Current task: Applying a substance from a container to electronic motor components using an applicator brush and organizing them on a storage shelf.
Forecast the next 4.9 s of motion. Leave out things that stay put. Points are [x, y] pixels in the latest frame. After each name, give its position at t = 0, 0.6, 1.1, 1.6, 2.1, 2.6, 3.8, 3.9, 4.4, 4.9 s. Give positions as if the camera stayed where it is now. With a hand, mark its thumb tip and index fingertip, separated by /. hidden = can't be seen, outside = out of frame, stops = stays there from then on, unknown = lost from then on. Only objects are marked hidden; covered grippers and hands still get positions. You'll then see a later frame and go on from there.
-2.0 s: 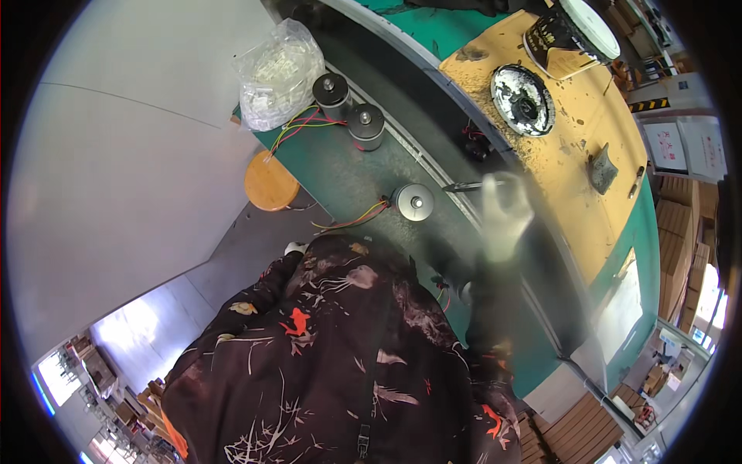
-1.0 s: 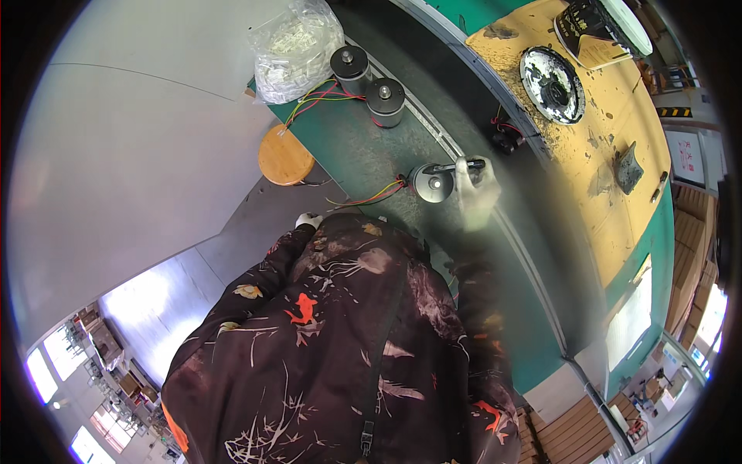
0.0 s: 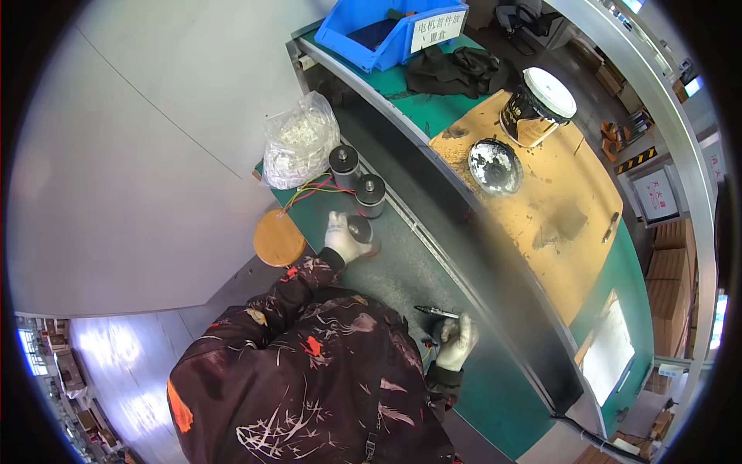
black applicator brush: [442, 313] hidden hidden [492, 331] [526, 169] [472, 213] [499, 219] [546, 197] [491, 223] [421, 261]
gray cylindrical motor with wires: [359, 234] [328, 190] stops
gray cylindrical motor with wires: [445, 333] [445, 333] [456, 342] [412, 267] [395, 250] stops
left hand: [368, 244]/[348, 216] [331, 195]/[303, 173] [448, 361]/[472, 339] [411, 286]/[422, 257] [351, 261]/[341, 233] [302, 309]/[296, 310] [306, 306]/[301, 307] stops
right hand: [468, 315]/[460, 317] [512, 351]/[500, 345] [523, 379]/[518, 369] [514, 338]/[510, 334] [531, 160]/[537, 165] [481, 206]/[487, 205] [517, 206]/[519, 205] [559, 189]/[558, 196] [505, 215]/[508, 215] [423, 256]/[427, 257]

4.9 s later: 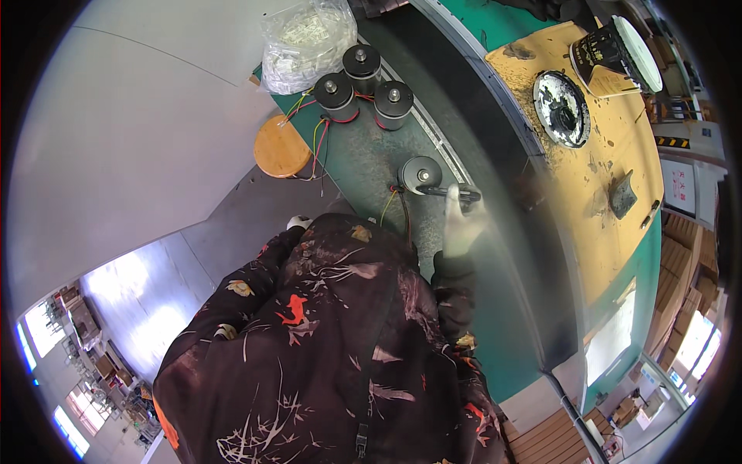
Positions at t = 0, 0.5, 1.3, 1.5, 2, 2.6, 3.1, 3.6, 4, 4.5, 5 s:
black applicator brush: [449, 193] [464, 198] [559, 222] [579, 229] [620, 243] [622, 255] [624, 255] [621, 257] [619, 214] [604, 135] [490, 202]
gray cylindrical motor with wires: [419, 176] [419, 176] [368, 131] [362, 126] [368, 128] stops
gray cylindrical motor with wires: hidden hidden hidden hidden hidden hidden [470, 202] [452, 207] [444, 208] stops
left hand: [313, 220]/[308, 220] [318, 197]/[312, 193] [382, 145]/[367, 107] [372, 134]/[365, 106] [355, 167]/[346, 164] [521, 224]/[532, 213] [447, 212]/[463, 192] [452, 226]/[464, 203] [440, 226]/[458, 189] [337, 205]/[333, 198] [306, 225]/[300, 225]
right hand: [453, 188]/[456, 189] [481, 193]/[486, 192] [632, 258]/[627, 242] [631, 256]/[627, 241] [634, 252]/[628, 238] [631, 262]/[627, 250] [635, 262]/[631, 248] [634, 262]/[630, 249] [639, 246]/[633, 233] [609, 126]/[610, 133] [498, 192]/[501, 199]

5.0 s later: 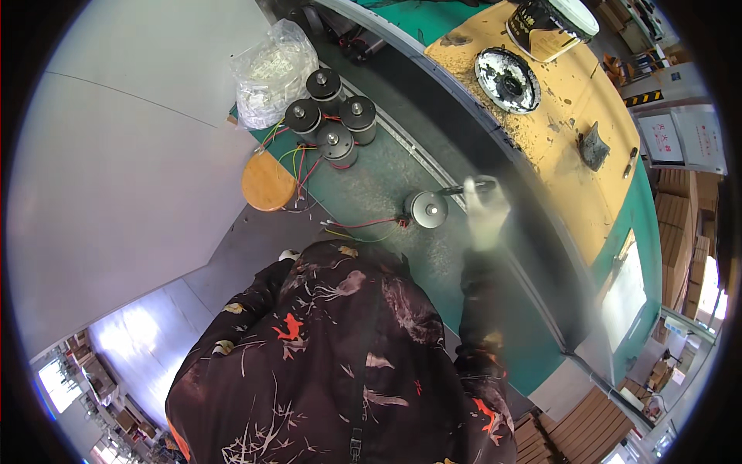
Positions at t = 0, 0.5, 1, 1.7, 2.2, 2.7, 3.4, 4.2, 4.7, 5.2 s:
black applicator brush: [463, 188] [459, 195] [472, 217] [582, 238] [587, 179] [587, 179] [587, 179] hidden hidden hidden
gray cylindrical motor with wires: [337, 145] [337, 145] [337, 145] [337, 145] [337, 145] [340, 145] [377, 252] [354, 349] [336, 334] [336, 340]
gray cylindrical motor with wires: [425, 209] [425, 209] [425, 209] [425, 209] [425, 209] [414, 203] [353, 368] [314, 344] [323, 334] [325, 338]
left hand: [303, 253]/[297, 254] [306, 251]/[301, 251] [305, 253]/[300, 253] [308, 232]/[302, 234] [408, 238]/[403, 216] [333, 127]/[348, 137] [391, 218]/[388, 219] [352, 344]/[360, 340] [331, 330]/[340, 333] [310, 325]/[317, 325]
right hand: [470, 178]/[474, 184] [462, 185]/[466, 191] [482, 209]/[484, 212] [585, 230]/[585, 216] [524, 222]/[531, 221] [436, 208]/[425, 197] [348, 384]/[356, 374] [312, 340]/[314, 335] [324, 331]/[318, 323] [310, 325]/[309, 325]

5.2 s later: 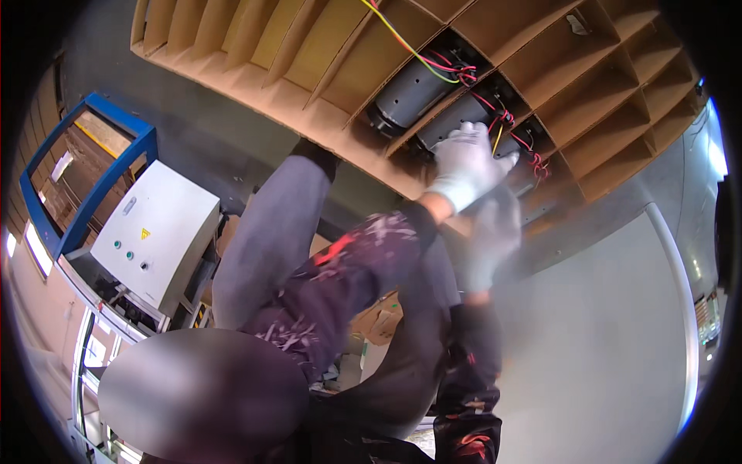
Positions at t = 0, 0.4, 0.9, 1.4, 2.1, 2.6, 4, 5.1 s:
gray cylindrical motor with wires: [396, 445] [396, 445] [396, 445] [396, 445] [396, 445] [396, 445] [396, 445] [325, 422]
left hand: [501, 152]/[477, 137] [467, 153]/[467, 157] [442, 162]/[430, 169] [421, 222]/[412, 195] [419, 175]/[411, 134] [392, 275]/[385, 245] [400, 400]/[404, 393] [378, 422]/[368, 413]
right hand: [493, 196]/[497, 182] [491, 163]/[479, 126] [461, 183]/[453, 157] [467, 155]/[463, 126] [429, 144]/[425, 125] [451, 145]/[449, 114] [306, 429]/[313, 413] [306, 413]/[315, 394]

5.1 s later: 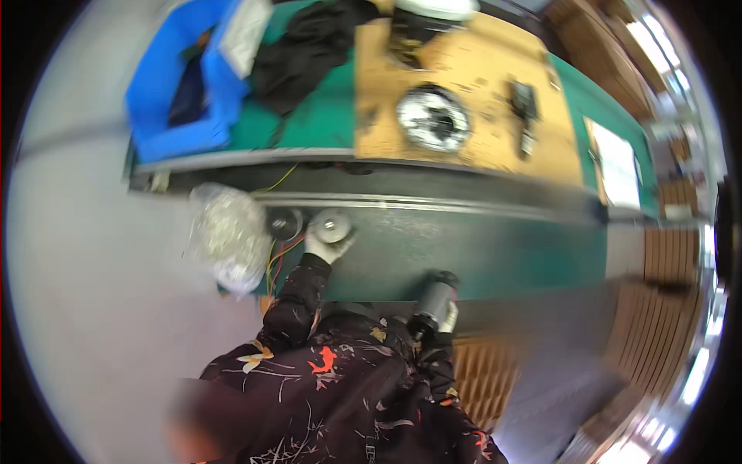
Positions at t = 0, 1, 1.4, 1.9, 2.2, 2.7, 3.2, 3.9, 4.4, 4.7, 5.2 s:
gray cylindrical motor with wires: [434, 304] [442, 413] [449, 386] [449, 376] [440, 370] [449, 374] stops
gray cylindrical motor with wires: [332, 230] [496, 320] [479, 352] [453, 365] [456, 371] stops
left hand: [315, 218]/[337, 218] [497, 333]/[495, 324] [476, 360]/[478, 353] [448, 370]/[455, 362] [450, 372]/[455, 368] [434, 376]/[435, 374] [434, 360]/[433, 354] [453, 362]/[455, 358] [455, 369]/[456, 364] stops
right hand: [449, 300]/[438, 292] [448, 423]/[446, 414] [449, 391]/[447, 386] [450, 379]/[441, 377] [441, 369]/[431, 366] [437, 387]/[437, 388] [431, 372]/[438, 370] [439, 375]/[440, 375] [446, 371]/[448, 374] [442, 370]/[448, 369] [439, 364]/[445, 364]

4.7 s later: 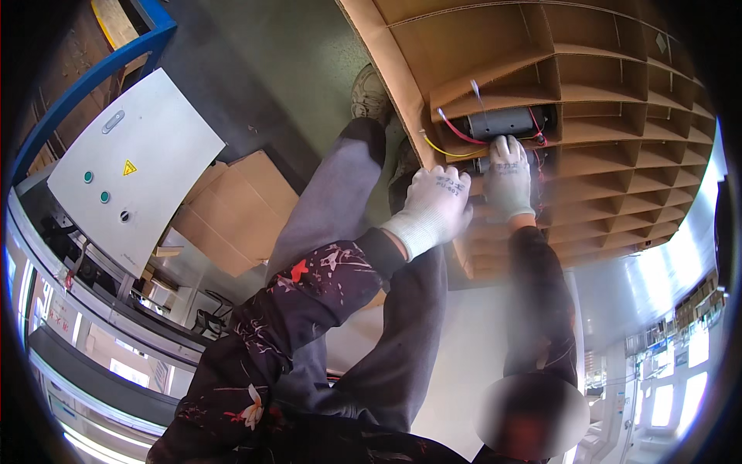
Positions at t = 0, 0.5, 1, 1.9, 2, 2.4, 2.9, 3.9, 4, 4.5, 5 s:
gray cylindrical motor with wires: hidden hidden hidden hidden hidden [243, 385] [243, 385] [264, 373] [275, 375] [272, 395] [286, 386]
left hand: [466, 208]/[457, 184] [473, 215]/[466, 191] [471, 215]/[464, 192] [374, 245]/[357, 212] [313, 301]/[286, 275] [317, 391]/[309, 386] [341, 379]/[342, 377] [270, 372]/[272, 354] [269, 367]/[271, 354] [270, 396]/[267, 394] [309, 395]/[310, 392]
right hand: [493, 168]/[495, 140] [479, 168]/[482, 139] [478, 175]/[485, 144] [499, 273]/[503, 263] [513, 283]/[518, 275] [446, 197]/[458, 173] [269, 370]/[260, 361] [294, 375]/[281, 366] [308, 382]/[298, 372] [247, 436]/[243, 433] [224, 448]/[221, 447]

